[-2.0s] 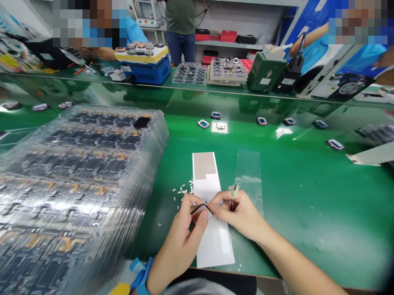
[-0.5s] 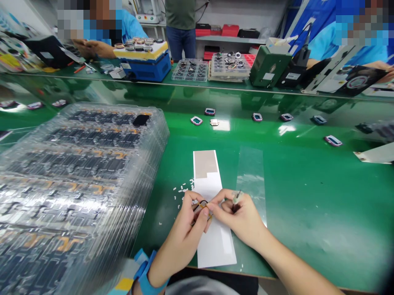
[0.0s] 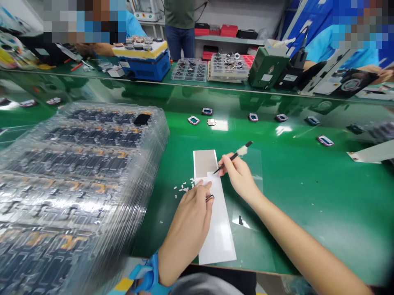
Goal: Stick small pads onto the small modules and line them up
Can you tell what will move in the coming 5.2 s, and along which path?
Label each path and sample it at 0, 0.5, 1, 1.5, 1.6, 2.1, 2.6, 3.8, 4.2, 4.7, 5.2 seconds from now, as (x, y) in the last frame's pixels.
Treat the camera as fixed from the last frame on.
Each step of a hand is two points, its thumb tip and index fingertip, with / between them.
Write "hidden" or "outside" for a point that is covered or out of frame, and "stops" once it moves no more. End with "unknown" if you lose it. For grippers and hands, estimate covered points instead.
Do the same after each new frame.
black tweezers with taped grip: (233, 157) (227, 161) (276, 198) (272, 212) (272, 213) (273, 213) (296, 218) (281, 225) (315, 239) (308, 241) (299, 241)
small black module with orange flex cable: (209, 198) (208, 192) (207, 195) (218, 203) (218, 202) (218, 201) (213, 203) (240, 219) (242, 219) (239, 216) (238, 211)
small gray adhesive pad: (200, 175) (200, 173) (218, 197) (218, 203) (218, 203) (218, 203) (211, 202) hidden hidden hidden hidden
left hand: (211, 200)/(214, 198) (209, 197)/(216, 190) (212, 192)/(212, 193) (213, 195)/(213, 195) (213, 195)/(214, 195) (213, 194)/(216, 197) (220, 198)/(211, 200) (237, 221)/(238, 226) (239, 221)/(244, 222) (235, 217)/(244, 206) (232, 215)/(240, 192)
right hand: (222, 156)/(220, 165) (212, 162)/(217, 166) (251, 189)/(254, 193) (252, 202)/(255, 207) (252, 203)/(256, 207) (252, 203)/(257, 207) (272, 204)/(279, 207) (257, 218)/(258, 220) (282, 225)/(290, 228) (271, 225)/(284, 231) (263, 223)/(275, 229)

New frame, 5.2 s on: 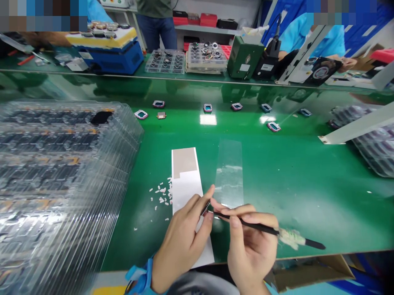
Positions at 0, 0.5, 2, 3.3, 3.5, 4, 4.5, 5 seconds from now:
black tweezers with taped grip: (266, 229) (260, 227) (258, 230) (214, 114) (217, 114) (228, 160) (225, 221) (194, 242)
small black module with orange flex cable: (206, 208) (203, 203) (203, 203) (204, 116) (206, 118) (202, 119) stops
small black module with orange flex cable: (101, 117) (101, 117) (101, 117) (101, 117) (101, 117) (103, 117) (157, 283) (171, 219)
right hand: (234, 216)/(244, 221) (231, 214)/(240, 220) (228, 216)/(238, 220) (206, 114)/(211, 120) (210, 118)/(218, 124) (222, 162)/(229, 166) (209, 209)/(214, 213) (190, 212)/(184, 209)

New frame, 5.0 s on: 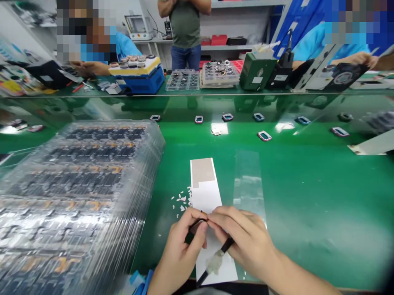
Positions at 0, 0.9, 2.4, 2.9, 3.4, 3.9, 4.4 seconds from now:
black tweezers with taped grip: (220, 255) (195, 198) (222, 214) (223, 212) (236, 171) (219, 172) (250, 182)
small black module with orange flex cable: (196, 229) (211, 238) (195, 221) (194, 221) (203, 213) (209, 210) (203, 207)
white backing sheet with gray pads: (208, 206) (208, 206) (208, 206) (208, 206) (208, 206) (211, 214) (210, 214)
small gray adhesive pad: (196, 184) (196, 184) (196, 184) (196, 184) (196, 184) (195, 184) (209, 193)
left hand: (204, 224)/(208, 228) (216, 239)/(219, 240) (195, 214)/(197, 220) (200, 219)/(198, 220) (205, 215)/(209, 210) (208, 213)/(213, 200) (206, 206)/(209, 205)
right hand: (214, 223)/(208, 219) (196, 200)/(189, 201) (199, 216)/(210, 224) (199, 214)/(208, 225) (224, 171)/(218, 181) (205, 175)/(209, 177) (227, 185)/(232, 185)

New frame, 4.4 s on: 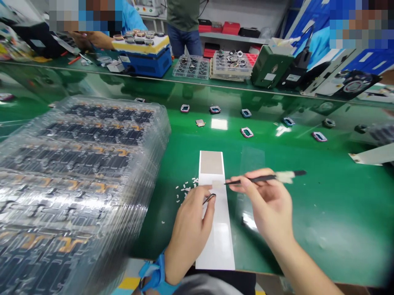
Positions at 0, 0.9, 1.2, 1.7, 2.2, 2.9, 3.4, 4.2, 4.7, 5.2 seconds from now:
black tweezers with taped grip: (265, 178) (266, 212) (264, 211) (263, 212) (263, 214) (316, 223) (286, 228) (292, 229) (332, 251) (309, 245)
small black module with orange flex cable: (209, 198) (212, 207) (212, 207) (211, 207) (209, 202) (220, 209) (235, 222) (236, 222) (234, 221) (228, 216)
small gray adhesive pad: (218, 185) (215, 206) (215, 206) (214, 206) (213, 202) hidden hidden hidden hidden hidden
tiny black adhesive pad: hidden hidden hidden hidden hidden (248, 221) (258, 223) (259, 224) (280, 231) (259, 223)
left hand: (212, 198)/(214, 197) (209, 197)/(212, 200) (209, 196)/(212, 200) (210, 195)/(211, 200) (219, 196)/(209, 201) (224, 207)/(226, 215) (242, 223)/(244, 229) (242, 224)/(241, 228) (240, 223)/(247, 221) (234, 217)/(244, 214)
right hand: (240, 179)/(244, 179) (243, 205)/(246, 208) (242, 206)/(246, 208) (240, 206)/(243, 207) (238, 206)/(243, 208) (279, 214)/(287, 215) (261, 226)/(261, 227) (267, 224)/(271, 224) (296, 238)/(309, 242) (270, 228)/(283, 233)

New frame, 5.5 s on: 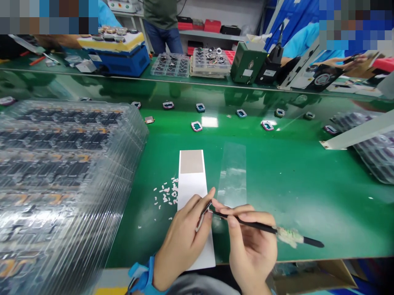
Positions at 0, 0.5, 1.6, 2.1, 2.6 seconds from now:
black tweezers with taped grip: (265, 228) (260, 225) (262, 224) (225, 202) (229, 123)
small black module with orange flex cable: (206, 209) (206, 206) (206, 209) (197, 200) (221, 123)
left hand: (209, 210)/(217, 189) (207, 211)/(216, 188) (206, 209)/(217, 188) (196, 201)/(192, 174) unknown
right hand: (233, 216)/(241, 220) (230, 214)/(239, 218) (234, 213)/(241, 216) (205, 195)/(209, 203) (225, 123)/(228, 123)

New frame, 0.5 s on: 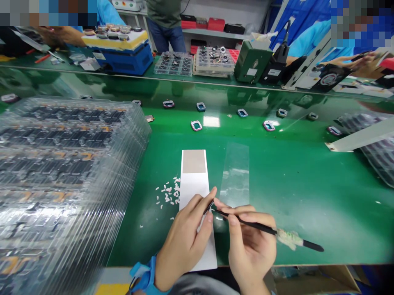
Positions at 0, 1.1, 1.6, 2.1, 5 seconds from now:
black tweezers with taped grip: (265, 229) (266, 228) (228, 204) (232, 123) hidden
small black module with orange flex cable: (208, 206) (208, 209) (199, 203) (223, 122) hidden
left hand: (210, 212)/(219, 188) (208, 210)/(219, 189) (198, 201)/(194, 174) unknown
right hand: (233, 216)/(242, 221) (237, 215)/(245, 218) (208, 196)/(212, 204) (227, 123)/(231, 123) outside

